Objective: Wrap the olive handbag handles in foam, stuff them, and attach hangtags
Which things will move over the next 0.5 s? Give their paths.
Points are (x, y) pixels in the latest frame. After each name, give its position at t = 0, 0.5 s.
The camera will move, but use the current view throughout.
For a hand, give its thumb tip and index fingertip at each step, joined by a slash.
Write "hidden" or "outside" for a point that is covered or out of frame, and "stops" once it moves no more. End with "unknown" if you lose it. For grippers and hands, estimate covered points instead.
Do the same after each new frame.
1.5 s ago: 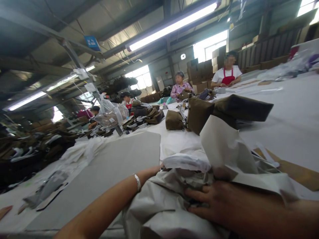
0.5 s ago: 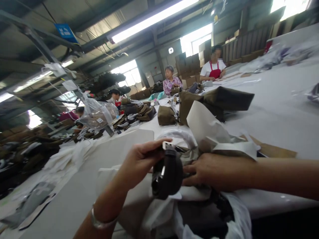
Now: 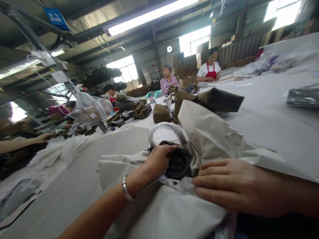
grey stuffing paper sheet: (182, 186) (164, 168)
left hand: (172, 156)/(182, 149) (152, 145)/(162, 147)
right hand: (209, 189)/(194, 193) (186, 153)/(185, 149)

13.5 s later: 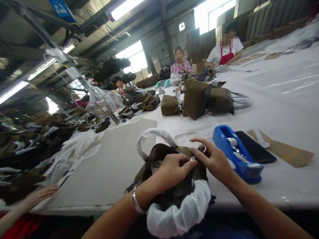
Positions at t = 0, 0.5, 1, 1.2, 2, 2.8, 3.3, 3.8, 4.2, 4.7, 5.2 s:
olive handbag with wrapped handles and charm: (172, 183) (178, 176) (183, 170) (182, 169) (176, 167) (171, 162) (171, 162) (187, 167) (185, 168) (171, 165) (173, 162)

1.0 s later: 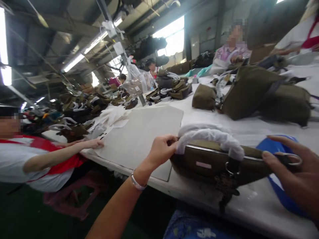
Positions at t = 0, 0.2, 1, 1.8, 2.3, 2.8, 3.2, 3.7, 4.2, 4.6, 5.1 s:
olive handbag with wrapped handles and charm: (219, 165) (215, 163) (205, 159) (202, 153) (202, 153) (219, 163) (213, 162) (196, 154) (194, 152) stops
left hand: (177, 142)/(176, 146) (167, 143)/(164, 149) (176, 152)/(173, 147) (234, 175)/(226, 161) (234, 172)/(225, 159) unknown

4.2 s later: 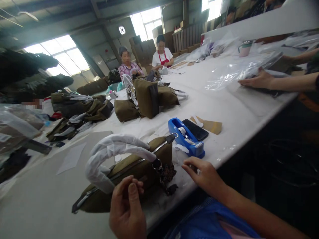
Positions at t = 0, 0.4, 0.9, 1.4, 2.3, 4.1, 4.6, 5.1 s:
left hand: (136, 182)/(132, 176) (154, 194)/(155, 189) (185, 203)/(187, 192) (181, 199)/(187, 199) (160, 179)/(145, 168) unknown
right hand: (183, 167)/(183, 170) (181, 161)/(174, 162) (203, 200)/(200, 210) (193, 196)/(182, 191) (181, 162)/(172, 163) (189, 172)/(184, 166) (171, 173)/(171, 173) (168, 177)/(170, 177)

